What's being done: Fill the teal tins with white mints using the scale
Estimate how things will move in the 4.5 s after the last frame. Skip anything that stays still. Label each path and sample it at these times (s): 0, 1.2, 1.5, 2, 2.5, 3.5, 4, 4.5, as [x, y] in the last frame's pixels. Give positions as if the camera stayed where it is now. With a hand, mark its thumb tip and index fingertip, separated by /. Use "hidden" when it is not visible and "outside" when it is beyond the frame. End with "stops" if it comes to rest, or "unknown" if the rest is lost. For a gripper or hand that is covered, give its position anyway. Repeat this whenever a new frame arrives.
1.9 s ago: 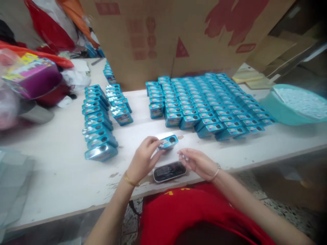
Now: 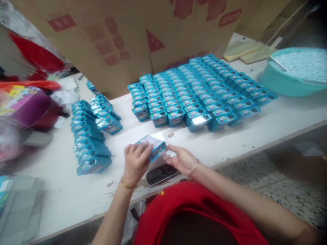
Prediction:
teal tin: [153, 146] [151, 146] [138, 118] [142, 117] stops
teal tin: [110, 125] [110, 125] [110, 125] [109, 122] [152, 144] [150, 147] stops
handful of white mints: [171, 154] [173, 155] [181, 156] [181, 158] [189, 162] [191, 163] [183, 163] [177, 164]
left hand: [147, 155]/[153, 146] [147, 149]/[146, 140] [142, 123]/[135, 118] [114, 127]/[110, 124] [152, 146]/[148, 148] [133, 158]/[130, 149] [143, 157]/[137, 146] [142, 155]/[141, 153]
right hand: [168, 146]/[165, 148] [168, 150]/[165, 150] [177, 150]/[174, 150] [176, 151]/[174, 151] [185, 156]/[181, 156] [188, 158]/[184, 156] [181, 157]/[177, 156] [174, 158]/[170, 158]

